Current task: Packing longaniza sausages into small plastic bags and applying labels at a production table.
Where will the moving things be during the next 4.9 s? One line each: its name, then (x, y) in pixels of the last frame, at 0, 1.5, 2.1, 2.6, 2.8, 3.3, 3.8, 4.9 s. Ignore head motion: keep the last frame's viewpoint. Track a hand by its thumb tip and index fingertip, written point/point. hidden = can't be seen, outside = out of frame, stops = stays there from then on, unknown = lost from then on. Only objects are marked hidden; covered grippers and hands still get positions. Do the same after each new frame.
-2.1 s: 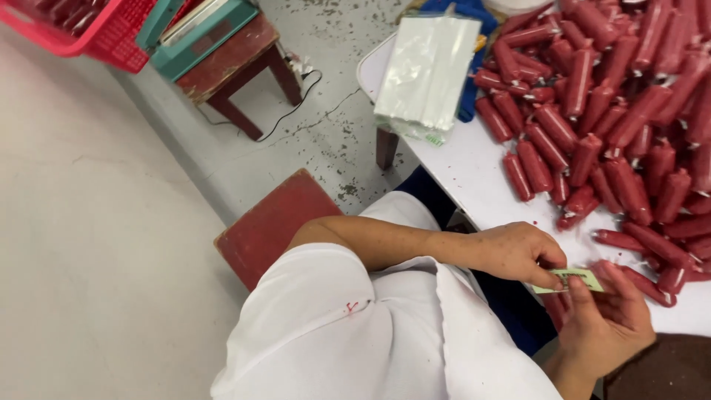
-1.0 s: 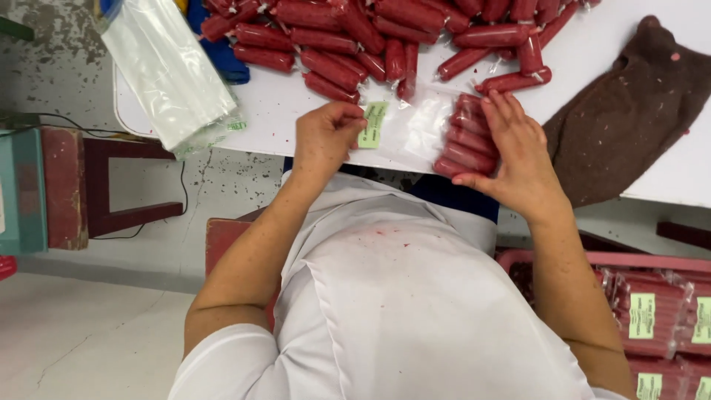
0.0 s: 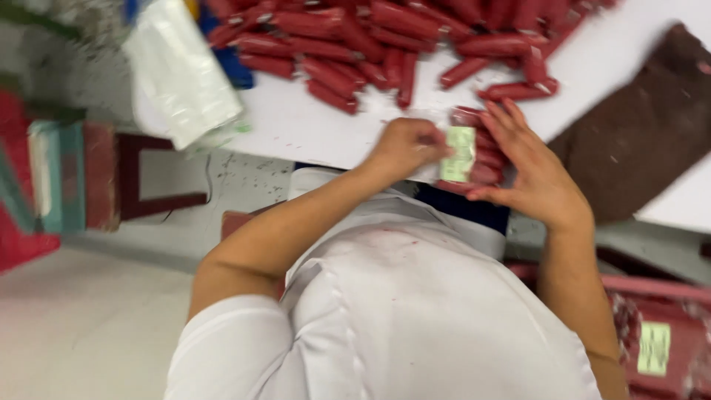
green paper label: (458, 153) (402, 140) (446, 139) (439, 143) (421, 149) (433, 152) (429, 155) (344, 194)
left hand: (446, 151)/(445, 144) (395, 142)/(388, 141) (441, 136)/(431, 135) (434, 140)/(425, 138) (416, 151)/(420, 144) (423, 152)/(442, 156) (422, 160)/(437, 158) (326, 194)/(347, 199)
right hand: (467, 202)/(477, 114) (502, 175)/(504, 166) (491, 171)/(490, 153) (476, 170)/(488, 149) (476, 169)/(492, 147) (477, 169)/(497, 146) (479, 170)/(497, 146) (415, 213)/(411, 172)

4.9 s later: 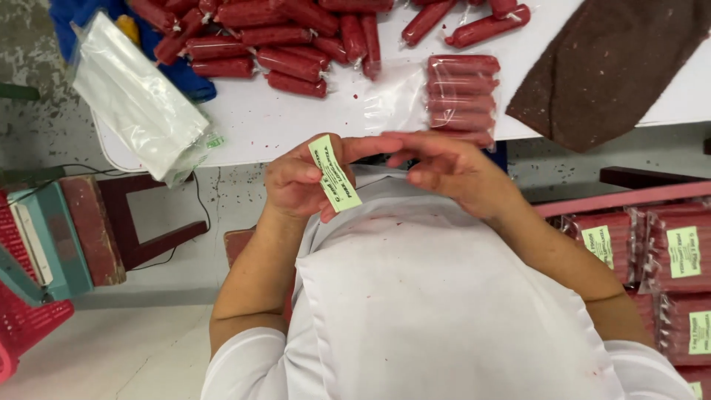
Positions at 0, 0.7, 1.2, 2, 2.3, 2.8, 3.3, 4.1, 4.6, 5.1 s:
green paper label: (334, 173) (359, 109) (419, 98) (430, 102) (456, 96) (458, 98) (457, 113) hidden hidden hidden
clear bag of five sausages: (442, 100) (441, 100) (446, 103) (447, 103) (457, 106) (453, 109) (452, 123) (422, 103) (450, 117) (448, 124)
left hand: (316, 178)/(339, 178) (357, 116)/(340, 117) (413, 104)/(405, 99) (421, 100)/(416, 92) (443, 97)/(437, 94) (416, 91)/(436, 55) (412, 89)/(431, 74) (388, 181)/(347, 35) (425, 127)/(436, 110) (412, 129)/(418, 117)
right hand: (414, 177)/(400, 136) (541, 214)/(536, 185) (516, 205)/(509, 184) (471, 212)/(457, 183) (466, 218)/(448, 198) (476, 52)/(456, 38) (426, 50)/(403, 31) (490, 89)/(473, 87) (479, 124)/(486, 102) (499, 118)/(500, 113)

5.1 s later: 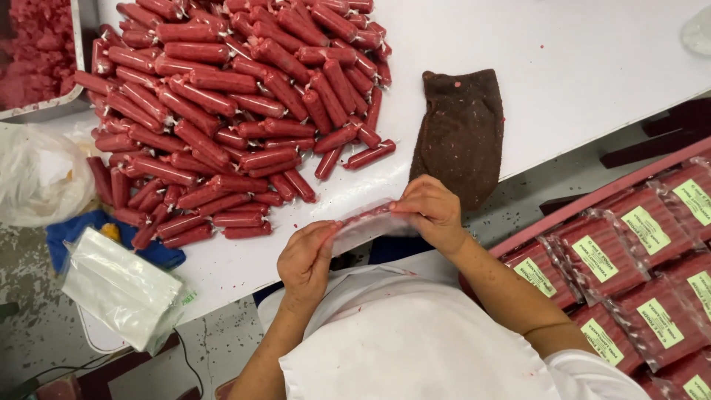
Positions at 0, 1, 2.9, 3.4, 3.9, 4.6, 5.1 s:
clear bag of five sausages: (364, 223) (353, 211) hidden hidden hidden hidden hidden
left hand: (332, 238)/(334, 228) (356, 223)/(354, 201) (331, 200)/(338, 187) (329, 197)/(337, 184) (323, 199)/(326, 179) (86, 350)/(69, 304) (142, 335)/(116, 334)
right hand: (392, 210)/(391, 207) (365, 215)/(355, 186) unknown

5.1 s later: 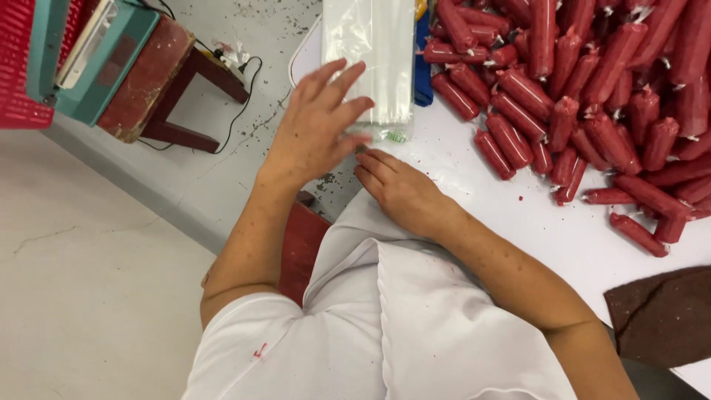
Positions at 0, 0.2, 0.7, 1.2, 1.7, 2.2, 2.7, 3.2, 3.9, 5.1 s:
small clear plastic bag: hidden hidden (406, 87) (575, 233) (658, 311) (640, 293) (647, 293) (652, 293) (668, 294) (664, 299)
red wrapped sausage: (509, 140) (509, 140) (509, 140) (509, 140) (509, 140) (509, 140) (509, 140) (568, 178) (553, 225) (553, 225)
left hand: (365, 127)/(362, 106) (359, 108)/(359, 110) (380, 90)/(381, 88) (449, 249)/(525, 209) (599, 290)/(574, 276) (564, 148)/(578, 149) (549, 229)/(566, 222) (559, 193)/(573, 181) (529, 211)/(558, 206) (616, 147)/(629, 148)
right hand: (373, 183)/(358, 169) (374, 178)/(355, 162) (364, 141)/(360, 120) (675, 239)/(704, 227) (619, 297)/(641, 289) (571, 277)/(585, 274) (600, 281)/(590, 282) (599, 293)/(587, 279) (604, 304)/(601, 281) (585, 287)/(603, 268)

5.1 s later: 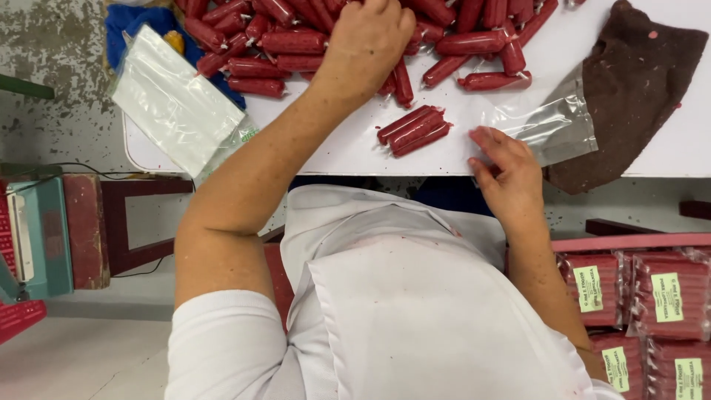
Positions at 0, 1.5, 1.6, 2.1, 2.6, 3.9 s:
small clear plastic bag: (539, 124) (541, 134) (560, 128) (521, 138) (476, 129) (443, 131)
red wrapped sausage: (422, 139) (439, 175) (433, 166) hidden hidden hidden
red wrapped sausage: (416, 130) (431, 164) (425, 153) hidden hidden hidden
red wrapped sausage: (404, 122) (426, 156) (422, 147) hidden hidden hidden
left hand: (387, 30)/(397, 22) (443, 188)/(445, 144) (447, 179)/(442, 139) (452, 178)/(458, 124) (444, 186)/(468, 113) (446, 168)/(444, 145)
right hand: (474, 161)/(474, 135) (471, 191)/(455, 135) (465, 188)/(448, 133) (445, 182)/(447, 124) (415, 183)/(399, 158) (477, 130)/(480, 118)

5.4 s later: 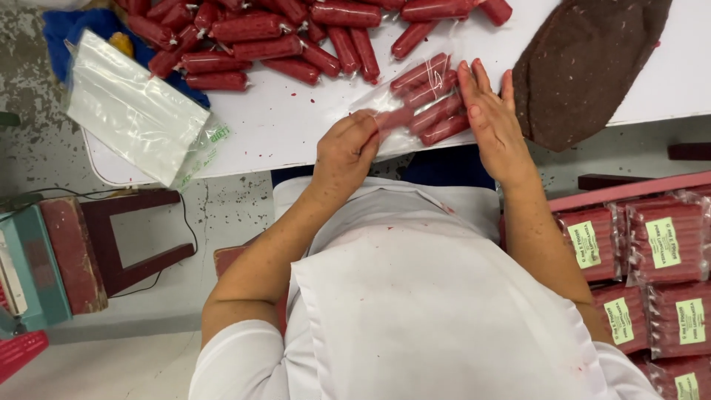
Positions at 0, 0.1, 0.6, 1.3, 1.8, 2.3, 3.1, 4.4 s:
small clear plastic bag: (411, 107) (411, 108) (431, 101) (423, 99) (460, 82) (458, 88) (461, 99) (441, 98)
left hand: (380, 134)/(383, 123) (380, 135)/(382, 126) (391, 137)/(421, 107) (352, 140)/(370, 134) (433, 121)/(436, 118) (406, 111)/(394, 115) (401, 163)/(417, 146) (392, 162)/(382, 162)
right hand: (473, 109)/(460, 69) (474, 108)/(460, 68) (495, 93)/(478, 52) (483, 78)/(467, 42) (512, 50)/(488, 20) (461, 129)/(445, 79) (499, 148)/(510, 113) (437, 136)/(429, 113)

